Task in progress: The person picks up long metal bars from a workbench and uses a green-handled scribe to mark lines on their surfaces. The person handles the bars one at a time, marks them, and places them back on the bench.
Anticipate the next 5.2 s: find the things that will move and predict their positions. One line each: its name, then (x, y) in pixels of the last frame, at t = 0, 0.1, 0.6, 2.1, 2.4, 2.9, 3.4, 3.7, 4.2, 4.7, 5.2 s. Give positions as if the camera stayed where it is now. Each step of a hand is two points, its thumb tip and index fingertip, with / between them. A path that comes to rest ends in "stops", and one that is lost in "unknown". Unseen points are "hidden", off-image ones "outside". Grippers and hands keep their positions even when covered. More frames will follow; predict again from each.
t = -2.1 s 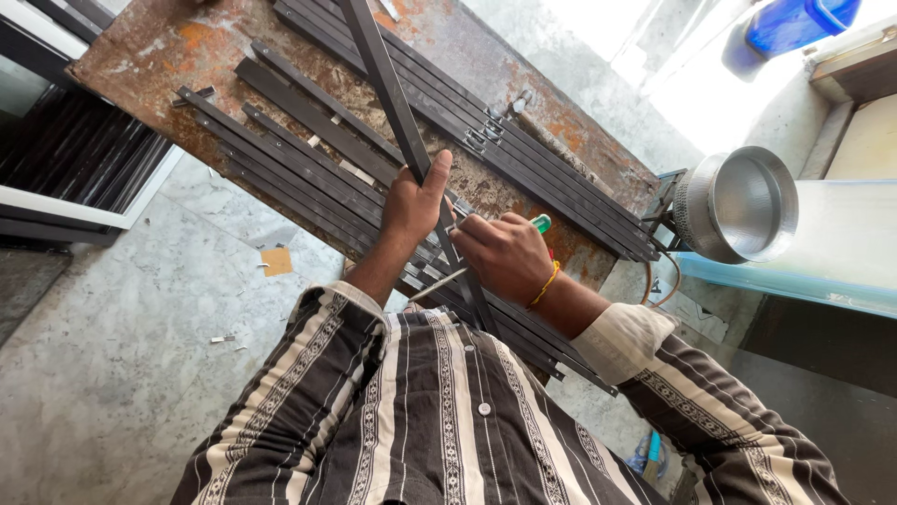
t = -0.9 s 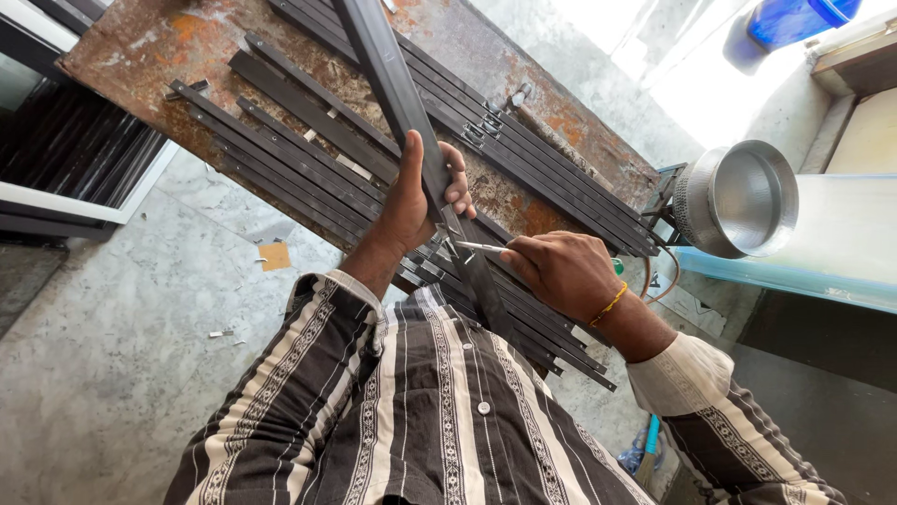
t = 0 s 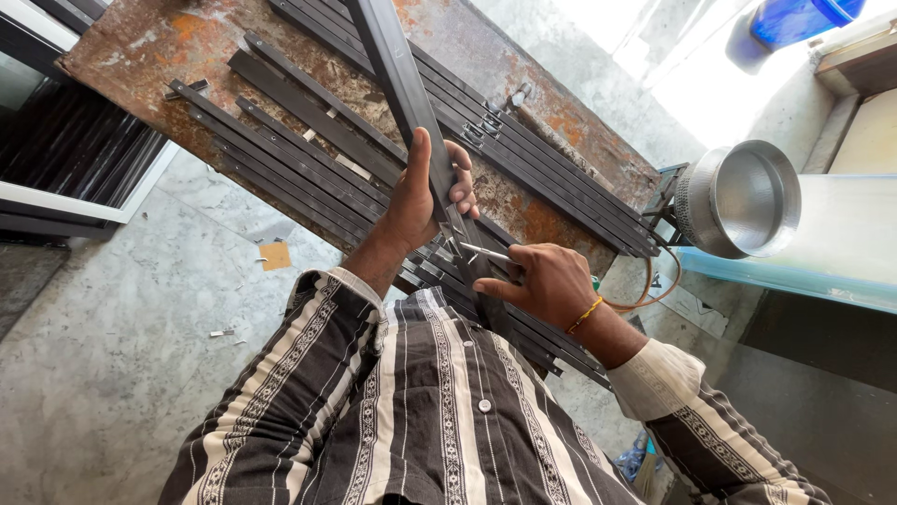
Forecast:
green-handled scribe: (521, 264) (522, 260) (518, 268) (536, 249) (514, 269) (515, 271) (523, 266) (511, 270) (506, 281) (513, 263) (501, 260)
left hand: (413, 131)/(465, 163) (415, 130)/(465, 163) (414, 133)/(464, 164) (440, 137)/(446, 165) (450, 151)/(428, 163) (476, 158)/(445, 165) (453, 152)/(459, 170) (455, 151)/(458, 164) (453, 152)/(458, 170) (465, 154)/(473, 162) (465, 149)/(460, 180)
right hand: (476, 292)/(526, 284) (477, 293)/(529, 284) (469, 298)/(522, 290) (512, 254)/(523, 251) (506, 274)/(503, 258) (502, 273)/(504, 263) (514, 271)/(510, 257) (498, 272)/(494, 257) (494, 279)/(490, 265) (498, 266)/(504, 258) (477, 264)/(470, 240)

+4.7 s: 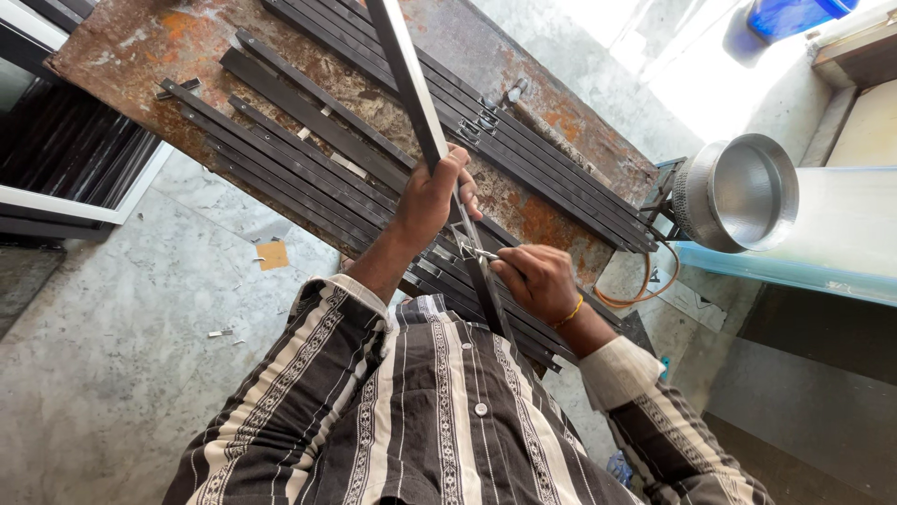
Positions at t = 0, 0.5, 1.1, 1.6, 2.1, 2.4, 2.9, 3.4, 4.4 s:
green-handled scribe: (507, 262) (496, 260) (490, 259) (497, 280) (512, 207) (477, 227) (481, 219) (499, 232) (483, 240)
long dark slotted metal bar: (458, 220) (450, 221) (459, 222) (451, 225) (406, 218) (424, 212) (449, 215) (463, 221) (462, 218)
left hand: (458, 154)/(466, 162) (458, 149)/(453, 180) (463, 154)/(459, 171) (460, 155)/(458, 180) (394, 154)/(406, 169) (419, 145)/(425, 165) (452, 156)/(449, 170) (476, 164)/(468, 172) (473, 156)/(458, 168)
right hand: (493, 266)/(499, 258) (471, 264)/(464, 240) (465, 245)/(469, 238) (467, 255)/(471, 250) (473, 203)/(469, 194) (439, 251)/(446, 222) (447, 252)/(474, 237) (459, 255)/(472, 247) (466, 236)/(474, 224)

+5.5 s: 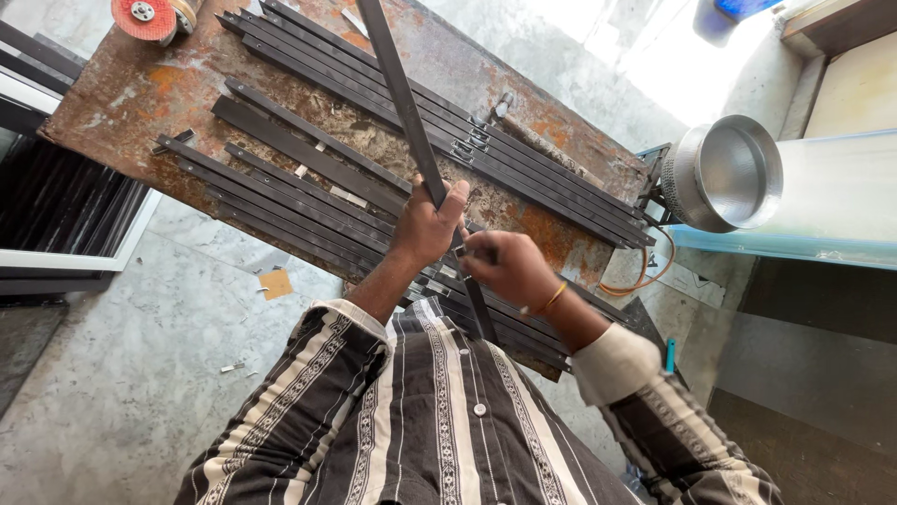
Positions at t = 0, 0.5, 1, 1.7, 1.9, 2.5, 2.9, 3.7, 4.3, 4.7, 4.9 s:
green-handled scribe: (484, 252) (480, 254) (494, 246) (472, 251) (474, 252) (479, 248) (520, 222) (487, 175) (472, 159) (490, 218) (508, 244)
long dark slotted metal bar: (454, 241) (454, 238) (455, 241) (428, 244) (413, 247) (423, 214) (463, 181) (430, 195) stops
long dark slotted metal bar: (448, 153) (448, 153) (448, 153) (448, 153) (448, 153) (448, 153) (448, 153) (448, 153) (445, 142) (422, 209) (432, 216)
left hand: (465, 186)/(455, 200) (464, 186)/(456, 196) (465, 187)/(454, 193) (427, 187)/(422, 209) (404, 188)/(394, 203) (401, 198)/(407, 212) (404, 237)/(403, 235) (355, 261)/(354, 262) (390, 249)/(388, 250) (390, 192)/(408, 183) (392, 162)/(427, 162)
right hand: (464, 267)/(464, 259) (461, 261)/(473, 259) (463, 263)/(461, 260) (448, 261)/(449, 260) (449, 263)/(449, 261) (479, 251)/(474, 236) (504, 216)/(503, 206) (477, 173)/(476, 165) (474, 154)/(470, 148) (466, 239)/(472, 222) (471, 255)/(472, 237)

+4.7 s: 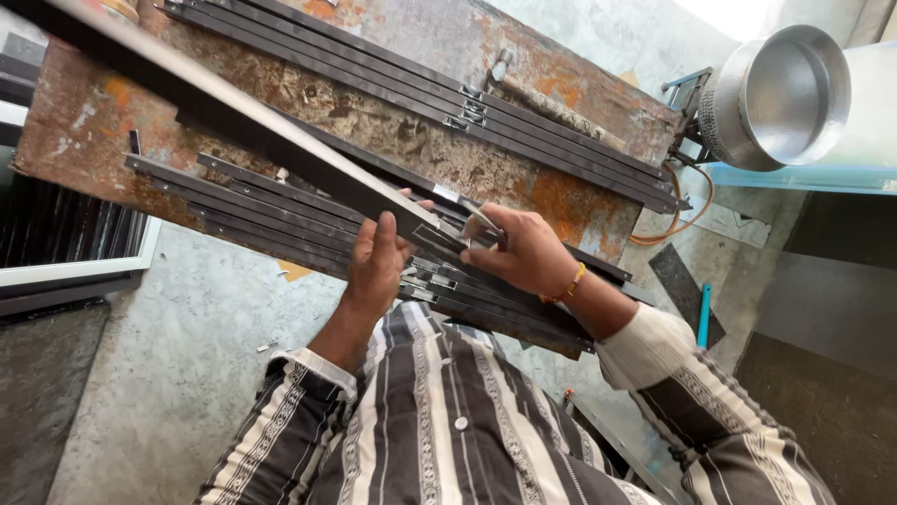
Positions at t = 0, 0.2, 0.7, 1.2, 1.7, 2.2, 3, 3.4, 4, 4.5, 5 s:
green-handled scribe: (496, 233) (515, 270) (545, 291) (513, 294) (507, 303) (474, 327) (478, 271) (457, 214) (491, 202) (500, 277) (483, 335)
long dark slotted metal bar: (421, 229) (428, 243) (399, 240) (400, 238) (413, 242) (403, 231) (434, 237) (459, 242) (462, 243) (403, 244) (405, 247)
small metal cut-out piece: hidden hidden hidden hidden hidden hidden hidden hidden (475, 267) (468, 230) (459, 186)
left hand: (382, 217)/(404, 197) (377, 196)/(419, 183) (325, 194)/(376, 172) (333, 191)/(378, 173) (354, 189)/(393, 177) (325, 174)/(375, 166) (385, 199)/(434, 194) (422, 215)/(471, 206) (440, 215)/(472, 224) (321, 197)/(383, 216) (321, 191)/(385, 217)
right hand: (471, 259)/(476, 237) (475, 287)/(476, 261) (572, 318)/(544, 280) (506, 309)/(487, 277) (535, 328)/(479, 295) (478, 343)/(468, 304) (464, 306)/(477, 284) (456, 260)/(463, 234) (476, 245)/(487, 238) (515, 311)/(511, 275) (499, 363)/(490, 323)

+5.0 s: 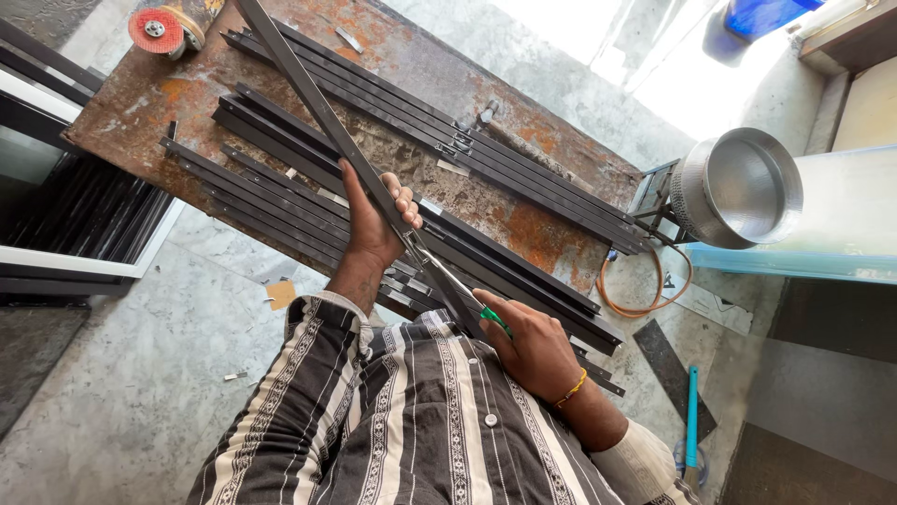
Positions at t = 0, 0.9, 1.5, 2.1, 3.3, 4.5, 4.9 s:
green-handled scribe: (471, 297) (470, 294) (473, 296) (515, 277) (493, 268) (489, 193) (491, 218)
long dark slotted metal bar: (404, 234) (407, 235) (409, 237) (419, 217) (434, 201) (452, 213) (454, 222)
left hand: (337, 165)/(389, 195) (341, 164)/(393, 199) (341, 169)/(393, 202) (368, 160)/(417, 169) (341, 157)/(403, 158) (400, 133)/(443, 165) (403, 141)/(448, 173)
right hand: (485, 323)/(478, 288) (494, 331)/(481, 295) (494, 334)/(479, 301) (527, 308)/(512, 271) (495, 296)/(498, 265) (474, 233)/(485, 229) (488, 240)/(489, 233)

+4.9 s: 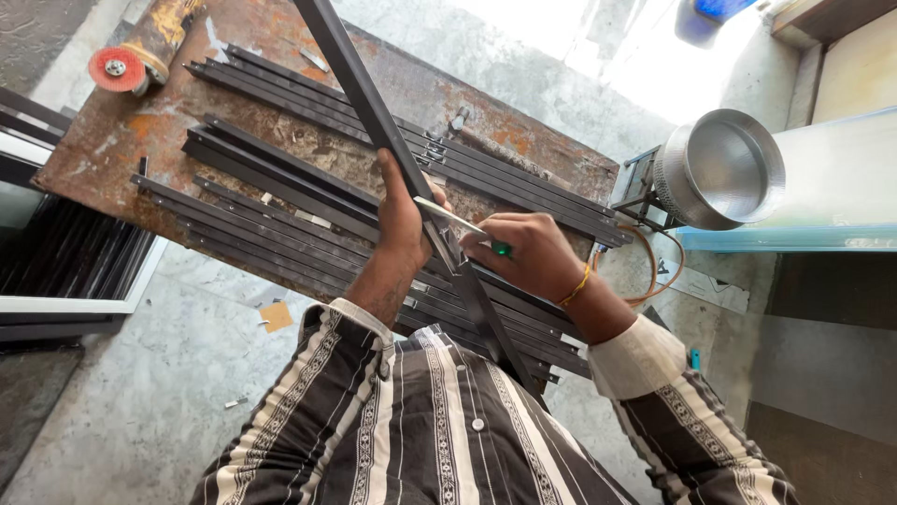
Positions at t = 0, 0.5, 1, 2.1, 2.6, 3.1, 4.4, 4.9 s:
green-handled scribe: (469, 226) (472, 272) (473, 277) (536, 254) (502, 249) (508, 260) (499, 277) (500, 292)
long dark slotted metal bar: (435, 231) (435, 232) (441, 234) (432, 238) (403, 241) (455, 214) (441, 233) (440, 256)
left hand: (377, 154)/(426, 183) (377, 160)/(425, 190) (385, 160)/(431, 189) (366, 167)/(414, 192) (318, 172)/(376, 193) (447, 218)/(443, 221) (435, 224)/(438, 245) (446, 255)/(444, 266)
right hand: (468, 248)/(469, 241) (464, 259)/(467, 256) (477, 259)/(472, 251) (509, 232)/(511, 233) (472, 267)/(467, 259) (489, 301)/(486, 249) (482, 311)/(471, 268) (486, 328)/(475, 284)

